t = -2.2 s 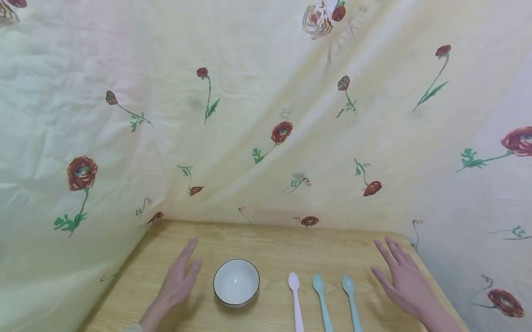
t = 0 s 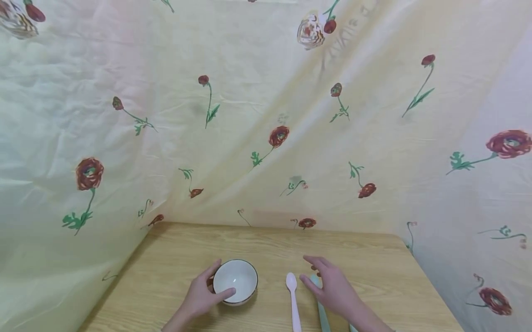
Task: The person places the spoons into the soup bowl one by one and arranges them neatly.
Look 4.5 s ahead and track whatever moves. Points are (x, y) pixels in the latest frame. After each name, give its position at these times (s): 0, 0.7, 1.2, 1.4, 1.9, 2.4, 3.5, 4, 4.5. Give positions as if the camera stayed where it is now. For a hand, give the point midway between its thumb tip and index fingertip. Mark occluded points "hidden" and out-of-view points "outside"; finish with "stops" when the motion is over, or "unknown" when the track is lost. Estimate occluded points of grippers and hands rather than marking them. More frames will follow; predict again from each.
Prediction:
right hand: (311, 267) (308, 272) (306, 276) (305, 278) (303, 285) (299, 291) (297, 311) (301, 310) (305, 309)

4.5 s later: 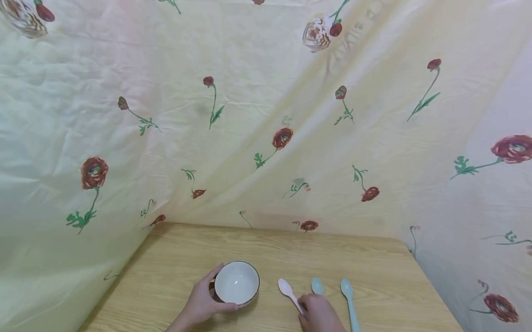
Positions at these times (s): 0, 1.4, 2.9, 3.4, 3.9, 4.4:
pink plastic spoon: (295, 301) (296, 291) (291, 276) (286, 274) (278, 273) (276, 272)
right hand: (307, 312) (311, 299) (307, 283) (301, 280) (293, 277) (291, 277)

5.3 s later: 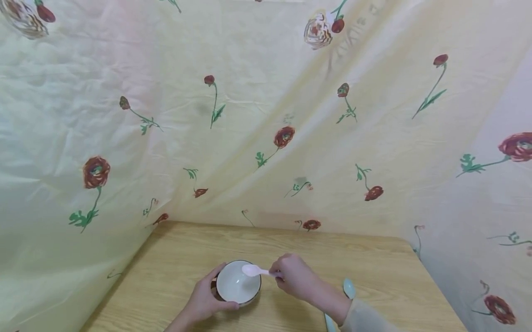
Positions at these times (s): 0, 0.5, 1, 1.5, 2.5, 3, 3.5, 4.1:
pink plastic spoon: (269, 273) (265, 275) (260, 277) (255, 277) (251, 280) (251, 283) stops
right hand: (283, 277) (279, 280) (274, 280) (269, 279) (265, 284) (265, 286) stops

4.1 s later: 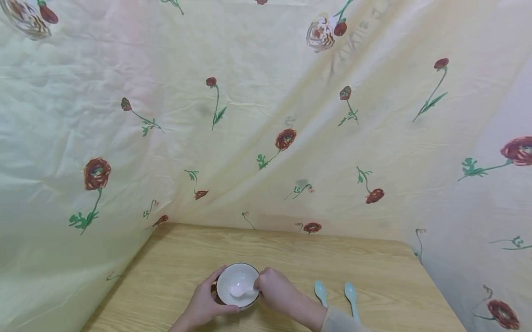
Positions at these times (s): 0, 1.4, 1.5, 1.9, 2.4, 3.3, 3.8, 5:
right hand: (267, 292) (268, 286) (268, 285) (272, 282) (277, 278) (286, 274) (294, 271) (310, 276)

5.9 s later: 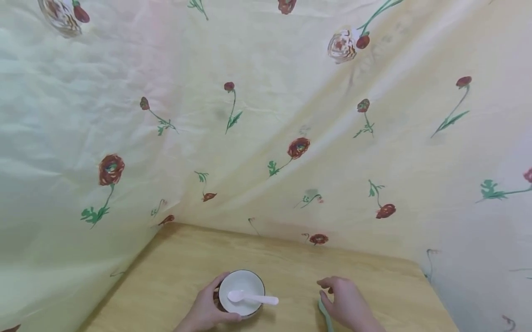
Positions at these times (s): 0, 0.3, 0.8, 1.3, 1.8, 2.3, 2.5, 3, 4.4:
right hand: (328, 290) (327, 291) (333, 292) (336, 296) (339, 298) (340, 299) (342, 300) (342, 305) (339, 315)

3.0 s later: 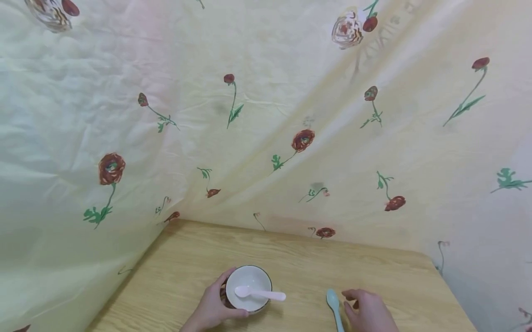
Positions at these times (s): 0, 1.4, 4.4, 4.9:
light teal plastic spoon: (338, 316) (338, 316) hidden (338, 300)

